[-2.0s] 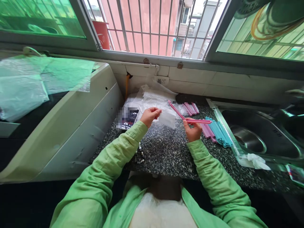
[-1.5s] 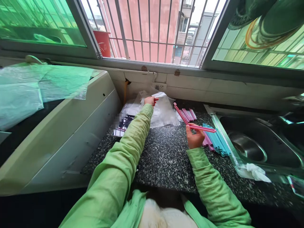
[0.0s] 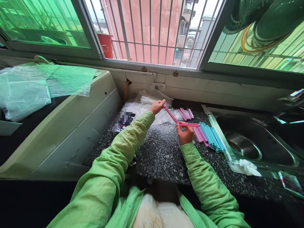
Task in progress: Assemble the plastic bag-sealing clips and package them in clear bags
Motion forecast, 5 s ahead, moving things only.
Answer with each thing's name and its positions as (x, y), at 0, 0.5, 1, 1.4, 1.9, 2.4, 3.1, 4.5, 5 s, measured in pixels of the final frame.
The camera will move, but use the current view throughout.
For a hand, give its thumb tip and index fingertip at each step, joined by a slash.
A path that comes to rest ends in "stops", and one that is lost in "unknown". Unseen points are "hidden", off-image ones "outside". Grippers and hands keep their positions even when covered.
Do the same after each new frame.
pink sealing clip: (178, 123) (169, 133) (167, 136) (163, 135) (160, 133) stops
left hand: (168, 100)/(164, 107) (153, 118)/(149, 124) (151, 124)/(147, 129) (151, 125)/(147, 130) (152, 125)/(148, 131) (152, 125)/(148, 131) (152, 125)/(148, 131) (154, 124)/(149, 131) (156, 127)/(152, 132)
right hand: (178, 124)/(178, 123) (168, 134)/(169, 134) (167, 137)/(168, 137) (167, 137)/(167, 137) (165, 138)/(165, 138) (165, 139)/(165, 139) stops

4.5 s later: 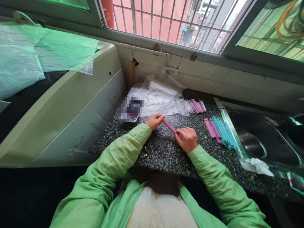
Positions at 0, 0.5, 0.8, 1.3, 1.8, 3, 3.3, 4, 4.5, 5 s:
left hand: (168, 115)/(161, 122) (171, 119)/(164, 123) (170, 119)/(164, 122) (168, 116)/(162, 119) (168, 118)/(164, 121) (168, 118)/(162, 121) (168, 118)/(163, 121) (168, 117)/(162, 122) (169, 118)/(162, 122) (172, 117)/(167, 121)
right hand: (175, 133)/(176, 133) (175, 132)/(176, 131) (174, 131)/(175, 131) (169, 130)/(169, 130) (170, 131)/(170, 132) (170, 131)/(170, 131) (170, 131)/(170, 131) (170, 130)/(170, 131) (170, 132)/(171, 131) (176, 130)/(177, 131)

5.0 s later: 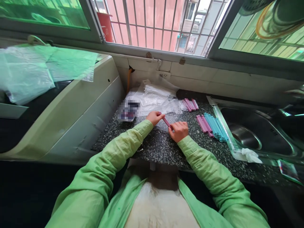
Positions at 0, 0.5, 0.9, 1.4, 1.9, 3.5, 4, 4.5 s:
pink sealing clip: (166, 122) (186, 122) (196, 124) (201, 122) (204, 121) hidden hidden hidden
left hand: (165, 115)/(161, 119) (184, 115)/(181, 117) (193, 116)/(191, 117) (198, 117)/(195, 117) (202, 115)/(198, 115) (191, 107)/(190, 106) (191, 106)/(190, 105) (186, 106)/(187, 105)
right hand: (169, 126)/(170, 127) (188, 126)/(188, 125) (197, 128)/(198, 128) (201, 128)/(203, 129) (205, 125)/(206, 127) unknown

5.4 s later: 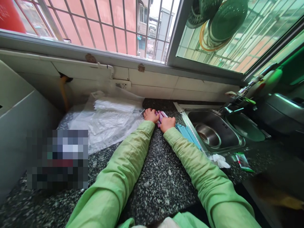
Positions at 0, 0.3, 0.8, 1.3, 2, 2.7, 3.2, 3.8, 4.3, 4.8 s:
pink sealing clip: (159, 118) (159, 117) (151, 125) (129, 144) (125, 157) (124, 159) (126, 163) (124, 163) (123, 164) (125, 166)
small clear plastic bag: hidden hidden (149, 132) (128, 152) (125, 164) (123, 166) (123, 171) stops
left hand: (158, 114)/(156, 112) (159, 112)/(155, 110) (151, 121)/(145, 117) (127, 144)/(121, 136) (117, 153)/(114, 154) (114, 151)/(110, 161) (117, 155)/(114, 164) (117, 151)/(116, 163) (120, 152)/(117, 163) (119, 156)/(118, 164)
right hand: (161, 122)/(163, 121) (163, 122)/(165, 119) (157, 133)/(158, 130) (139, 152)/(141, 150) (136, 162)/(138, 161) (135, 162)/(136, 161) (128, 167)/(131, 160) (130, 166)/(133, 164) stops

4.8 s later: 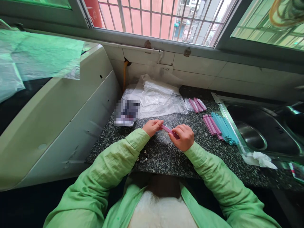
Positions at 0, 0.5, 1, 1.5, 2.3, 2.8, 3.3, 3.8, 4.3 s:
left hand: (166, 120)/(161, 128) (166, 121)/(161, 129) (167, 119)/(161, 128) (167, 119)/(161, 128) (165, 119)/(162, 129) (170, 131)/(166, 129) (164, 121)/(162, 128) (168, 128)/(165, 128) (168, 129)/(164, 129)

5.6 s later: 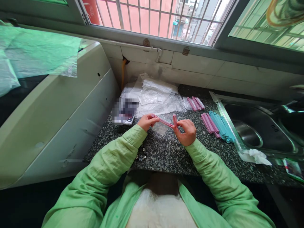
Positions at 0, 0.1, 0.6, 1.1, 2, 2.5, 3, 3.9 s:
left hand: (162, 118)/(157, 120) (161, 118)/(157, 120) (160, 117)/(155, 118) (158, 116)/(153, 117) (157, 115)/(152, 116) (157, 115)/(152, 117) (158, 116)/(154, 117) (160, 116)/(155, 119)

